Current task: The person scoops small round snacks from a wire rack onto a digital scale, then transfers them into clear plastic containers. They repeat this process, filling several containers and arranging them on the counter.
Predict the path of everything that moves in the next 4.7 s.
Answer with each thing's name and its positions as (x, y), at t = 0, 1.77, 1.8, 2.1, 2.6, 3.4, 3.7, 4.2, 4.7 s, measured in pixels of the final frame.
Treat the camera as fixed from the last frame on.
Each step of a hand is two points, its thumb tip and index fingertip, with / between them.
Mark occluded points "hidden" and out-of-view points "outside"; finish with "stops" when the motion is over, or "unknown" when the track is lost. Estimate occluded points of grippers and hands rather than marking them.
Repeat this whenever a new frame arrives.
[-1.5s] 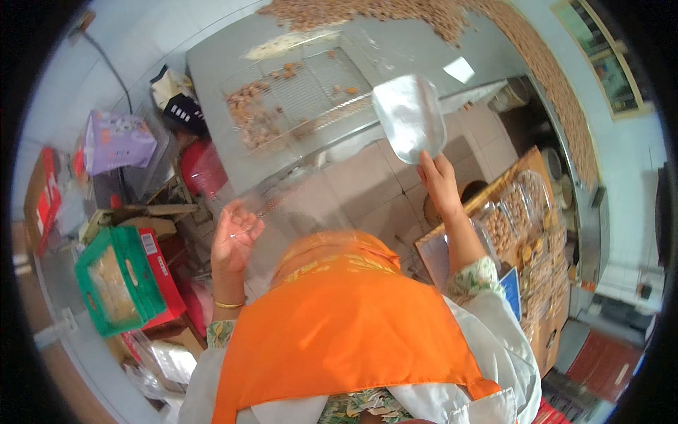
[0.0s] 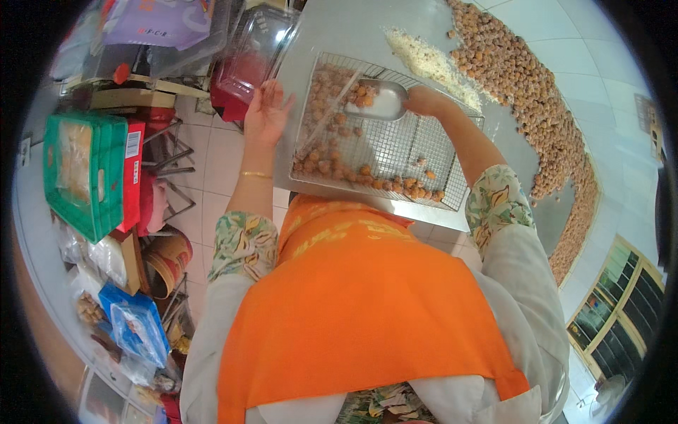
metal scoop: (377, 100) (448, 117) (447, 117) (383, 137) (333, 137) (372, 113) (445, 121) (444, 175) (410, 184)
clear plastic clamshell container: (288, 87) (293, 105) (295, 105) (285, 121) (269, 124) (277, 122) (284, 113) (272, 116) (275, 121)
left hand: (257, 90)/(264, 84) (269, 125)/(277, 113) (271, 127)/(279, 115) (265, 144)/(279, 130) (248, 152)/(258, 134) (266, 143)/(269, 122) (258, 142)/(262, 122) (255, 140)/(254, 120) (256, 146)/(255, 124)
right hand: (406, 103)/(414, 107) (480, 140)/(476, 146) (482, 139)/(478, 145) (428, 142)/(430, 143) (371, 139)/(379, 138) (426, 118)/(432, 119) (480, 138)/(484, 135) (471, 169)/(471, 165) (436, 182)/(440, 179)

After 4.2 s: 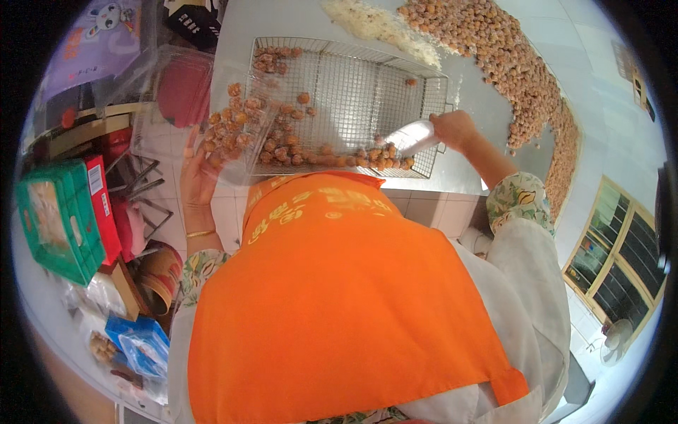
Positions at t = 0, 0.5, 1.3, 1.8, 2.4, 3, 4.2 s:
metal scoop: (411, 138) (375, 153) (296, 145) (319, 119) (401, 168) (372, 305) (358, 343)
clear plastic clamshell container: (217, 117) (222, 120) (229, 116) (214, 93) (331, 55) (399, 275) (375, 336)
left hand: (204, 146)/(200, 125) (207, 150)/(203, 128) (213, 143)/(207, 119) (201, 128)/(191, 99) (296, 75)/(309, 41) (381, 256)/(402, 243) (381, 332)/(383, 329)
right hand: (439, 129)/(439, 124) (403, 148)/(407, 143) (316, 146)/(324, 146) (350, 132)/(351, 133) (414, 205)/(406, 209) (363, 327)/(358, 321) (348, 357)/(340, 354)

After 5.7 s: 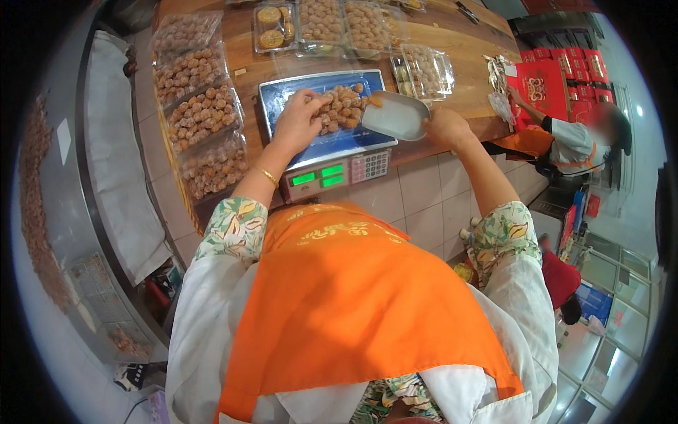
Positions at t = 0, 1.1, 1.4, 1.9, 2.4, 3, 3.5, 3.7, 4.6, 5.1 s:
metal scoop: (396, 116) (391, 112) (399, 114) (339, 188) (259, 246) (184, 286) (78, 254) (64, 236) hidden hidden
wire mesh basket: (109, 307) (109, 307) (109, 307) (109, 307) (109, 307) (109, 307) (109, 307) (108, 311) (93, 309) (88, 294)
left hand: (316, 119)/(327, 98) (314, 102)/(317, 94) (299, 101)/(300, 95) (253, 264)/(256, 265) (208, 313)/(215, 311) (108, 360)/(108, 357) (142, 352)/(142, 359) (144, 346)/(149, 349) (141, 353)/(142, 347) (131, 345)/(132, 338)
right hand: (424, 123)/(432, 125) (426, 120)/(429, 123) (433, 123)/(435, 123) (367, 205)/(362, 207) (291, 244)/(293, 238) (206, 284)/(214, 284) (101, 262)/(99, 251) (80, 236)/(79, 226) (49, 323)/(47, 321) (39, 296)/(39, 292)

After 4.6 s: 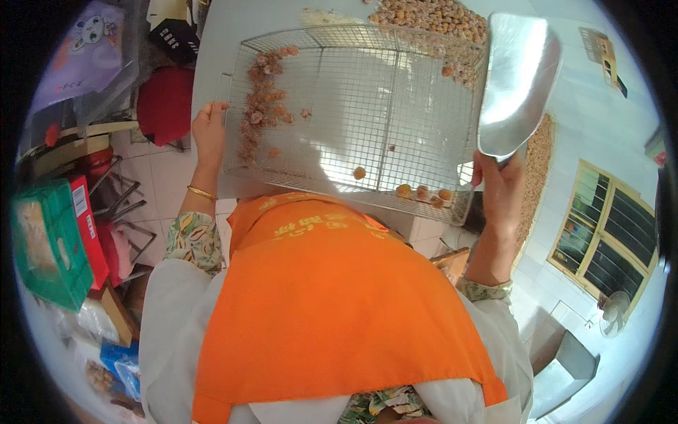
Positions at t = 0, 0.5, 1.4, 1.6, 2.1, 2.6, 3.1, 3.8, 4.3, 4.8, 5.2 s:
metal scoop: (517, 87) (514, 82) (361, 118) (325, 136) (284, 116) (287, 85) (316, 84) (351, 302) (354, 352) (361, 345) (355, 350)
wire mesh basket: (355, 119) (365, 104) (341, 108) (340, 110) (340, 109) (342, 110) (355, 108) stops
left hand: (217, 104)/(224, 108) (239, 91)/(245, 96) (245, 83)/(250, 90) (245, 85)/(250, 91) (251, 87)/(255, 95) (252, 94)/(256, 102) (236, 84)/(235, 76) (339, 237)/(346, 235) (354, 327)/(357, 328) (371, 334)/(380, 335) (370, 333)/(379, 333)
right hand: (481, 148)/(484, 144) (488, 124)/(486, 133) (376, 152)/(384, 144) (349, 159)/(357, 147) (297, 144)/(305, 137) (294, 114)/(302, 115) (319, 122)/(321, 122) (332, 320)/(330, 313) (339, 358)/(332, 354) (349, 354)/(340, 352) (343, 360)/(337, 357)

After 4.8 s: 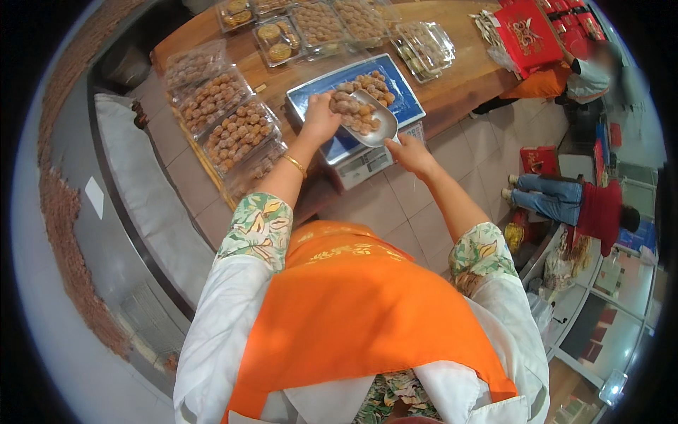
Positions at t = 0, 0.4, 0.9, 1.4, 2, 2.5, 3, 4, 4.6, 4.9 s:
metal scoop: (366, 118) (377, 129) (397, 119) (399, 98) (410, 123) (412, 136) (418, 144) (394, 120) (391, 141) (402, 159)
clear plastic clamshell container: (357, 93) (357, 93) (357, 93) (357, 93) (357, 93) (344, 102) (360, 99) (366, 92) stops
left hand: (335, 113)/(333, 92) (334, 115)/(331, 94) (344, 122)/(344, 109) (338, 118)/(333, 108) (353, 100)/(353, 88) (314, 62)/(309, 54) (366, 72)/(366, 64) (335, 149)/(330, 146) (365, 124)/(361, 114) (383, 102)/(384, 94)
right hand: (385, 143)/(392, 150) (399, 152)/(401, 158) (420, 143)/(418, 145) (422, 117)/(422, 125) (430, 148)/(430, 155) (432, 164)/(430, 167) (435, 173)/(430, 176) (416, 144)/(415, 148) (409, 169)/(407, 167) (418, 188)/(418, 188)

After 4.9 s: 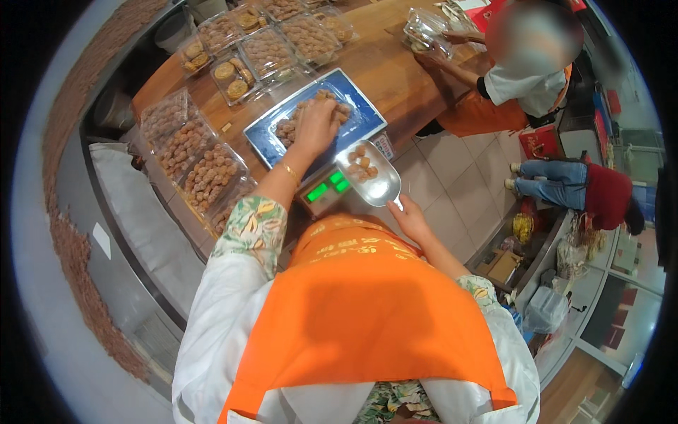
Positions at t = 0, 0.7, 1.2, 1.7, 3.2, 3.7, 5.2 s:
metal scoop: (369, 174) (379, 170) (383, 172) (383, 175) (335, 157) (355, 167) (374, 167)
left hand: (336, 120)/(336, 112) (280, 194)/(272, 198) (313, 148)/(314, 142) (313, 140)/(309, 136) (311, 144)/(307, 131) (321, 134)/(324, 119) (275, 204)/(271, 199)
right hand: (388, 202)/(392, 201) (399, 201)/(400, 201) (402, 204)/(404, 206) (400, 210)/(403, 212) (357, 183)/(359, 177) (377, 195)/(380, 194) (396, 197)/(397, 196)

